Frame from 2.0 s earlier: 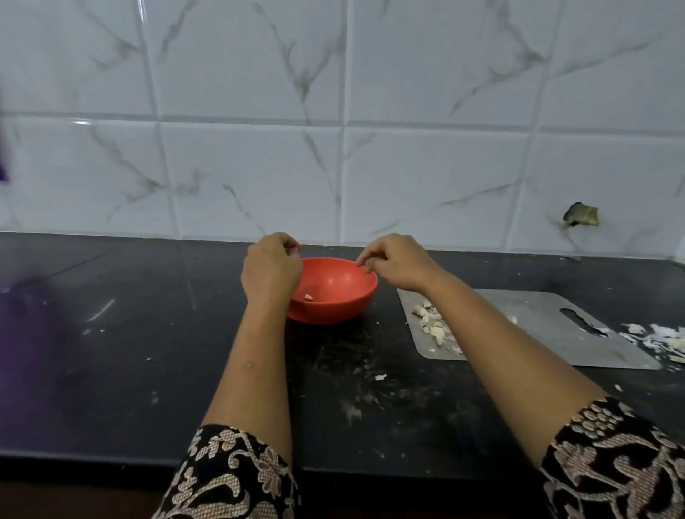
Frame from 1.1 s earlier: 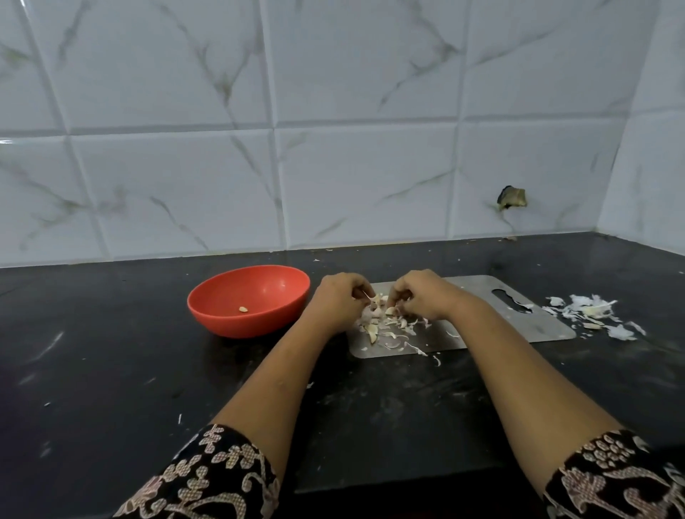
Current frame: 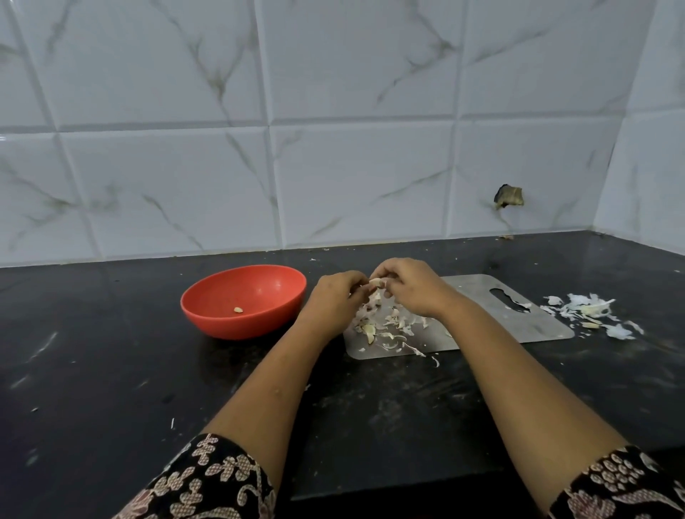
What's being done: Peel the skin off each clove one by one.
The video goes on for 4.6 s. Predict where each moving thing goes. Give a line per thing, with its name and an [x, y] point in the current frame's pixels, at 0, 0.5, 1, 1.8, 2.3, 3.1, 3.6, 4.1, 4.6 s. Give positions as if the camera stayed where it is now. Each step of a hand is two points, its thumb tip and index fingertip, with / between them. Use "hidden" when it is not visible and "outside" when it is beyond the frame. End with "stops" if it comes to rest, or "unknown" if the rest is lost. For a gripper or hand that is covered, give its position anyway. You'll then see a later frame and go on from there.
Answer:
garlic clove: [378, 282] [363, 268] [358, 271] [367, 260] [364, 266] [364, 286] [368, 269] [362, 275] [374, 278]
left hand: [372, 282]/[370, 291] [360, 261]/[367, 283] [354, 261]/[362, 285] [363, 255]/[366, 269] [362, 267]/[365, 261] [363, 291]/[365, 264] [371, 275]/[372, 267] [359, 277]/[359, 272] [379, 285]/[375, 280]
right hand: [384, 277]/[371, 282] [365, 270]/[362, 277] [358, 272]/[370, 287] [365, 258]/[354, 268] [370, 264]/[364, 271] [373, 286]/[370, 298] [379, 266]/[371, 272] [390, 273]/[384, 286] [374, 274]/[375, 275]

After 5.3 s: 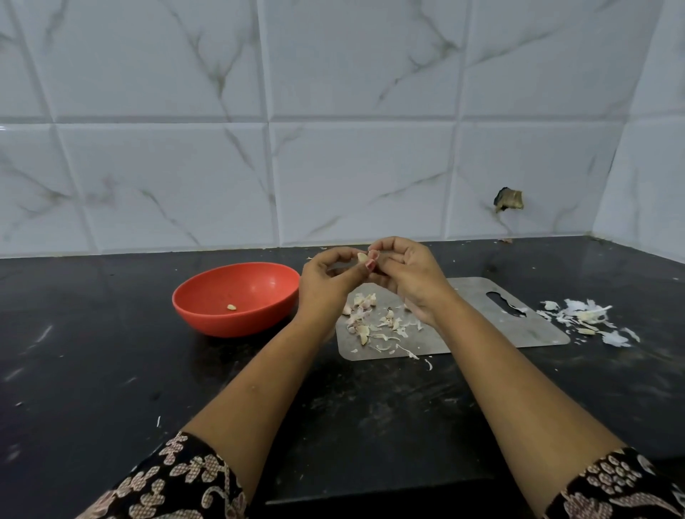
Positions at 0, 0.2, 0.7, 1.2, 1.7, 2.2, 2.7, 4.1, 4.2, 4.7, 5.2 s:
garlic clove: [364, 258] [364, 253] [365, 270] [368, 275] [355, 261] [365, 272] [364, 273] [357, 269] [357, 269] [354, 268] [363, 261]
left hand: [377, 260]/[369, 257] [367, 261]/[368, 253] [357, 273]/[365, 273] [363, 279]/[366, 279] [354, 265]/[363, 267] [361, 276]/[370, 274] [363, 274]/[368, 277] [349, 271]/[365, 277] [349, 271]/[365, 277] [348, 271]/[359, 275] [359, 263]/[361, 262]
right hand: [368, 255]/[367, 254] [369, 251]/[368, 253] [367, 267]/[370, 267] [371, 267]/[374, 276] [377, 277]/[376, 287] [371, 272]/[374, 272] [375, 274]/[367, 272] [362, 271]/[355, 266] [363, 271]/[354, 266] [356, 272]/[351, 266] [364, 270]/[364, 261]

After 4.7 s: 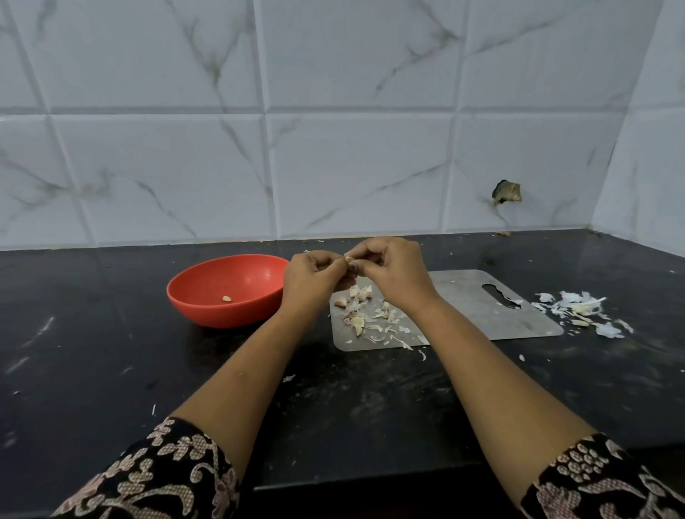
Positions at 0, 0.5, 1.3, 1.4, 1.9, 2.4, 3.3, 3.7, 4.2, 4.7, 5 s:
garlic clove: [349, 260] [357, 252] [359, 262] [359, 259] [358, 265] [352, 265] [351, 255] [352, 256] [373, 240] [360, 251] [352, 253]
left hand: [343, 263]/[354, 267] [353, 255]/[356, 253] [359, 267]/[355, 265] [361, 264]/[358, 265] [361, 269]/[355, 268] [357, 268]/[353, 267] [355, 257]/[348, 256] [354, 257]/[351, 258] [369, 292]/[364, 290] [356, 258]/[358, 245] [354, 253]/[354, 251]
right hand: [351, 264]/[346, 258] [359, 261]/[359, 253] [363, 270]/[361, 262] [364, 268]/[362, 259] [362, 273]/[362, 264] [355, 271]/[346, 259] [350, 261]/[345, 247] [354, 263]/[350, 252] [368, 243]/[369, 236] [362, 253]/[360, 251] [358, 253]/[353, 256]

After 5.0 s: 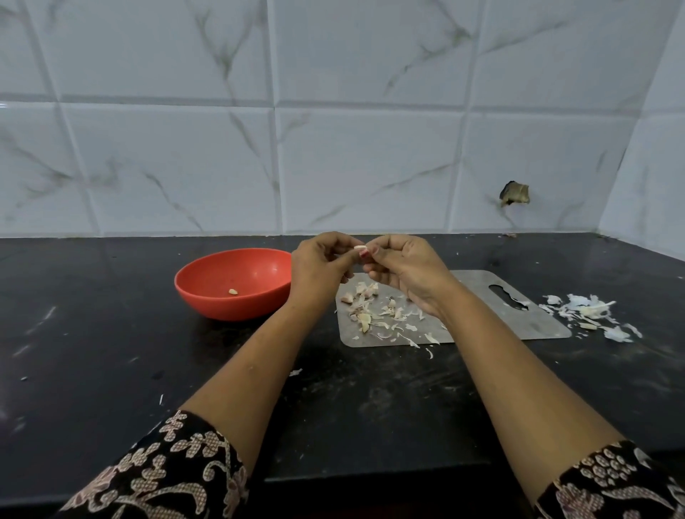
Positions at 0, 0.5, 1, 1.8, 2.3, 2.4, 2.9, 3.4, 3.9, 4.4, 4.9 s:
garlic clove: [361, 248] [366, 255] [366, 257] [358, 255] [354, 262] [355, 260] [362, 248] [362, 256] [366, 253] [358, 251] [366, 260]
left hand: [363, 249]/[362, 247] [361, 257]/[367, 251] [362, 259]/[368, 256] [357, 252]/[354, 263] [351, 256]/[354, 273] [351, 253]/[357, 270] [355, 245]/[356, 262] [354, 250]/[367, 268] [359, 248]/[371, 267] [354, 245]/[358, 269] [359, 258]/[369, 271]
right hand: [367, 249]/[361, 252] [368, 260]/[367, 263] [367, 260]/[365, 266] [365, 256]/[363, 270] [362, 261]/[359, 275] [363, 258]/[357, 272] [367, 251]/[361, 257] [368, 256]/[365, 262] [374, 255]/[371, 261] [377, 253]/[369, 259] [363, 264]/[367, 264]

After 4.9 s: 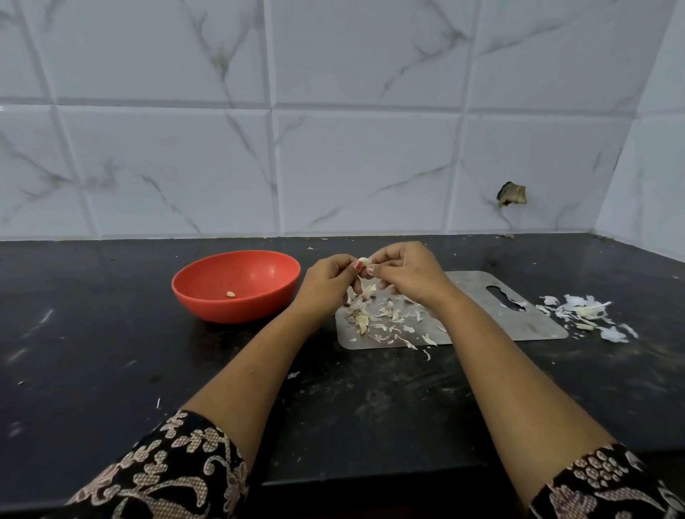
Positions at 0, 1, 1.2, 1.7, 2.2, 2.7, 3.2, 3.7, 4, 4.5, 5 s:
garlic clove: [364, 262] [358, 254] [356, 254] [366, 262] [365, 251] [360, 251] [366, 263] [351, 252] [366, 261] [381, 250] [352, 245]
left hand: [356, 260]/[367, 273] [352, 257]/[361, 276] [351, 256]/[354, 277] [361, 261]/[362, 283] [363, 250]/[366, 272] [352, 246]/[362, 266] [358, 255]/[367, 278] [348, 251]/[359, 270] [360, 259]/[368, 279] [358, 258]/[368, 274] [219, 235]/[230, 225]
right hand: [360, 266]/[365, 266] [368, 263]/[362, 268] [375, 260]/[370, 274] [362, 267]/[360, 259] [360, 253]/[373, 249] [358, 259]/[368, 255] [367, 262]/[368, 253] [359, 284]/[356, 277] [365, 267]/[363, 246] [381, 242]/[373, 251] [353, 251]/[354, 234]

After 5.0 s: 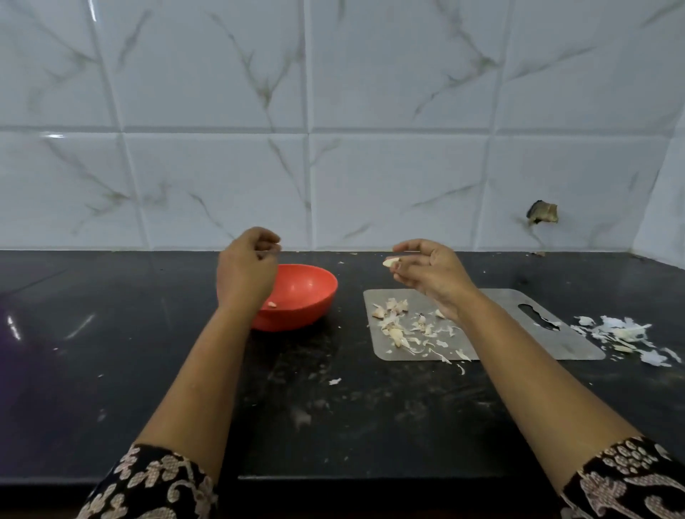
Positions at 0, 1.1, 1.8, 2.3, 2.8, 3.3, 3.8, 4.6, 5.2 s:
garlic clove: [391, 262] [302, 304] stops
garlic clove: hidden hidden hidden [417, 304] [410, 291] [397, 278] stops
left hand: [269, 250]/[279, 242] [252, 258]/[258, 255] [377, 301]/[387, 298] [379, 299]/[391, 293] [410, 290]/[401, 298] [391, 271]/[396, 291] [389, 268]/[395, 288] [397, 272]/[401, 291] [395, 272]/[398, 291]
right hand: [391, 268]/[392, 251] [363, 261]/[351, 261] [431, 299]/[408, 300] [420, 308]/[407, 302] [410, 290]/[406, 292] [400, 275]/[398, 292] [403, 278]/[393, 289] [409, 272]/[401, 288] [404, 274]/[402, 292]

